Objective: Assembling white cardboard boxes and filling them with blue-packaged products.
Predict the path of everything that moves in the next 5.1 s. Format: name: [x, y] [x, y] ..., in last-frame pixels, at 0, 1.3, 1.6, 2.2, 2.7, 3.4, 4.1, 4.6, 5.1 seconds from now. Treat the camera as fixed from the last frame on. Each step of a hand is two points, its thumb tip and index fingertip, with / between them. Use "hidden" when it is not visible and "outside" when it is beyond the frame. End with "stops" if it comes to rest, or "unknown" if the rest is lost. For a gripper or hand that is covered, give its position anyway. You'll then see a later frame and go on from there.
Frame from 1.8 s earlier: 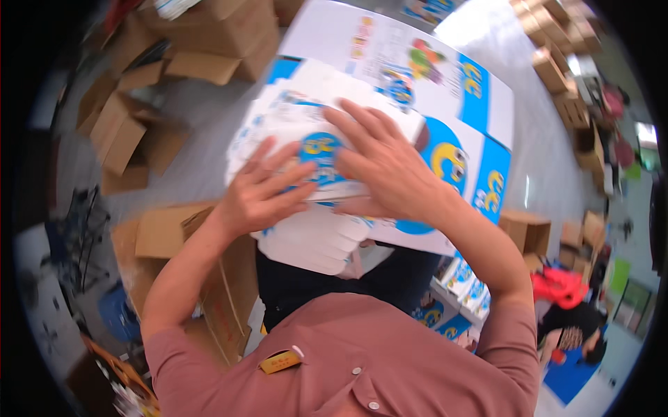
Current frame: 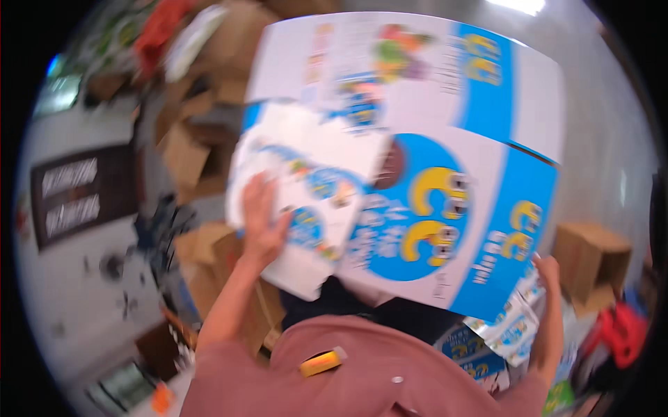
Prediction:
white and blue printed carton: [311, 198] [308, 192] [339, 190] [286, 221] stops
heap of blue candy packets: hidden hidden hidden [273, 275] [278, 279] [284, 276] [240, 292] [211, 306] [149, 296]
left hand: [289, 211]/[277, 180] [265, 134]/[249, 122] [213, 168]/[193, 159] [277, 297]/[261, 264] [286, 306]/[282, 270] [293, 298]/[286, 270] [252, 306]/[243, 287] [224, 317]/[212, 304] [165, 314]/[154, 300]
right hand: [535, 257]/[540, 266] [366, 156]/[379, 164] [398, 154]/[411, 146] [403, 150]/[416, 157] [397, 150]/[410, 159] [398, 148]/[412, 152] [385, 152]/[398, 154] [375, 156]/[387, 158] [372, 160]/[378, 158]

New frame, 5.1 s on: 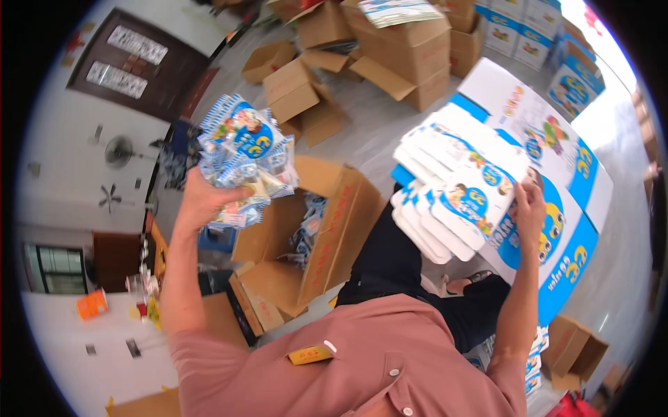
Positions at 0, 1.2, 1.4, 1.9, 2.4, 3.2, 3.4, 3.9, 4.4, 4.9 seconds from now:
white and blue printed carton: [477, 193] [477, 193] [477, 193] [459, 174] [459, 156] [481, 130] [469, 139] [476, 172] [470, 175] [470, 184]
heap of blue candy packets: [246, 158] [542, 191] [545, 196] [558, 195] stops
left hand: [247, 192]/[242, 169] [563, 197]/[531, 141] [564, 182]/[539, 131] [442, 141]/[416, 122] [399, 122]/[394, 113] [444, 147]/[436, 87] [424, 139]/[429, 95] [437, 164]/[441, 133] [452, 167]/[453, 138] [456, 174]/[457, 148]
right hand: [517, 185]/[516, 187] [566, 190]/[573, 186] [583, 211]/[591, 207] [475, 211]/[487, 217] [509, 179]/[514, 176] [516, 152]/[533, 132] [492, 160]/[515, 140] [487, 187]/[517, 173] [499, 168]/[512, 144] [486, 179]/[494, 148]

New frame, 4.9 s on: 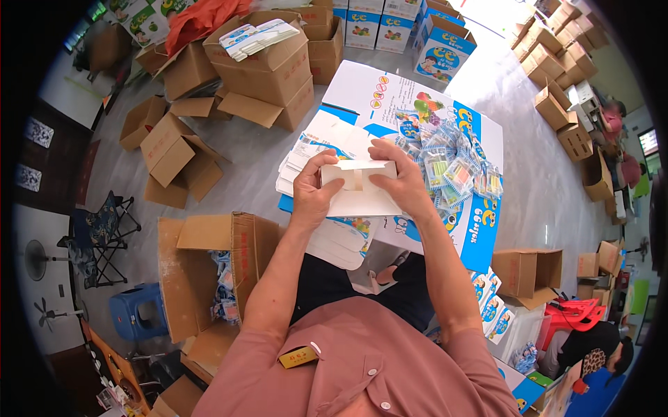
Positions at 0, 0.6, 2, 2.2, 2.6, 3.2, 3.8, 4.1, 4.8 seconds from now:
white and blue printed carton: [359, 188] [359, 189] [347, 170] [338, 167] [344, 159] stops
stack of blue candy packets: hidden hidden hidden hidden hidden hidden [431, 181] [414, 209] [410, 223]
left hand: [342, 183]/[335, 159] [340, 176]/[338, 157] [323, 217]/[309, 153] [321, 202]/[306, 151] [429, 190]/[408, 190] [431, 183]/[407, 178] [426, 178]/[417, 167] [412, 207]/[411, 196] [415, 227]/[418, 212]
right hand: [373, 177]/[373, 145] [370, 178]/[370, 163] [384, 193]/[410, 129] [467, 160]/[487, 165] [454, 173]/[458, 178] [461, 178]/[463, 174] [473, 184]/[472, 185] [435, 199]/[438, 200] [442, 196]/[462, 177]

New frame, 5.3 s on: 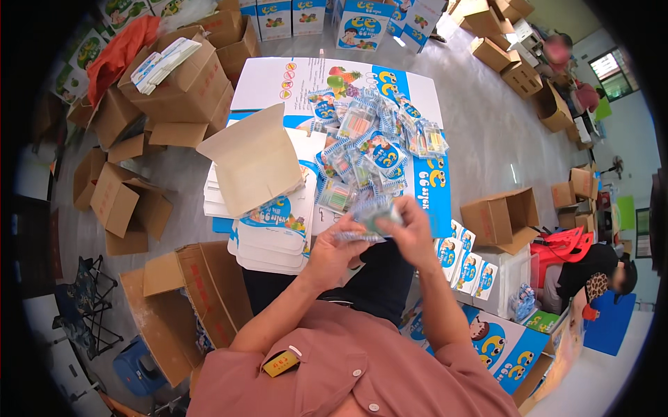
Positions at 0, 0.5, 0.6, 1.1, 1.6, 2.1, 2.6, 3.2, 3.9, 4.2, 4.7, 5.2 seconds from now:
stack of blue candy packets: [365, 223] [337, 264] [334, 262] [334, 233] [340, 211] [342, 224] [342, 233] [343, 227] [351, 245] [345, 250] [349, 257] [340, 242]
left hand: [363, 239]/[362, 222] [334, 266]/[331, 245] [329, 264]/[335, 246] [333, 240]/[331, 218] [339, 217]/[343, 199] [343, 234]/[349, 215] [346, 244]/[351, 223] [349, 238]/[349, 216] [346, 261]/[359, 234] [349, 271]/[359, 247] [347, 269]/[358, 247] [353, 258]/[351, 231]
right hand: [380, 220]/[386, 211] [343, 204]/[356, 189] [338, 200]/[351, 185] [354, 219]/[352, 213] [383, 155]/[397, 146] [372, 217]/[365, 211] [383, 169]/[400, 162] [386, 176]/[394, 169] [378, 234]/[371, 223] [359, 250]/[356, 238] [388, 199]/[386, 179] [355, 171]/[372, 159]

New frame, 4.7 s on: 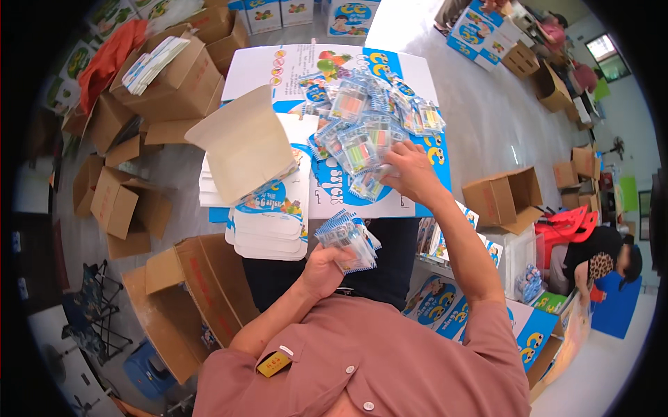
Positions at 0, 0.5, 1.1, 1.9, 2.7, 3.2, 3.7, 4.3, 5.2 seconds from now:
stack of blue candy packets: [349, 241] [338, 225] [339, 226] [339, 222] [346, 202] [327, 207] [337, 212] [358, 210] [357, 202]
left hand: [347, 253]/[357, 230] [352, 241]/[348, 213] [360, 251]/[354, 221] [354, 238]/[349, 216] [366, 229]/[347, 196] [352, 229]/[334, 202] [354, 233]/[339, 204] [361, 234]/[353, 199] [370, 239]/[354, 196]
right hand: [386, 179]/[382, 159] [350, 153]/[366, 140] [359, 221]/[352, 204] [382, 149]/[401, 144] [374, 182]/[357, 177] [385, 145]/[396, 143] [371, 191]/[394, 175] [375, 192]/[385, 185] [388, 169]/[365, 165]

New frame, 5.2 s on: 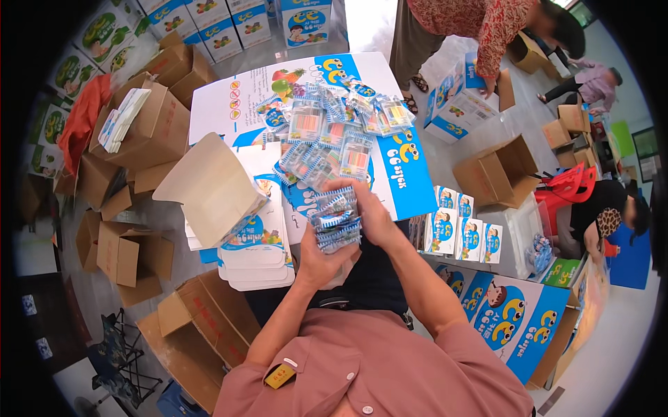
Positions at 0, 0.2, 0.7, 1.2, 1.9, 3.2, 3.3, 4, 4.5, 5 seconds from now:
stack of blue candy packets: [335, 219] [325, 217] [320, 216] [319, 218] [372, 203] [364, 203] [366, 205] [363, 197] [364, 195] [331, 219]
left hand: [355, 252]/[332, 212] [348, 240]/[322, 208] [344, 242]/[326, 213] [340, 241]/[322, 215] [386, 228]/[345, 166] [376, 226]/[352, 180] [373, 226]/[355, 180] [378, 229]/[336, 168] [376, 222]/[332, 166] [348, 252]/[277, 173]
right hand: [359, 180]/[337, 180] [362, 151]/[374, 151] [359, 160]/[369, 158] [345, 163]/[356, 154] [395, 158]/[365, 167] [392, 115]/[398, 110] [399, 123]/[400, 115] [383, 164]/[354, 170] [399, 177]/[362, 166] [340, 259]/[333, 190]

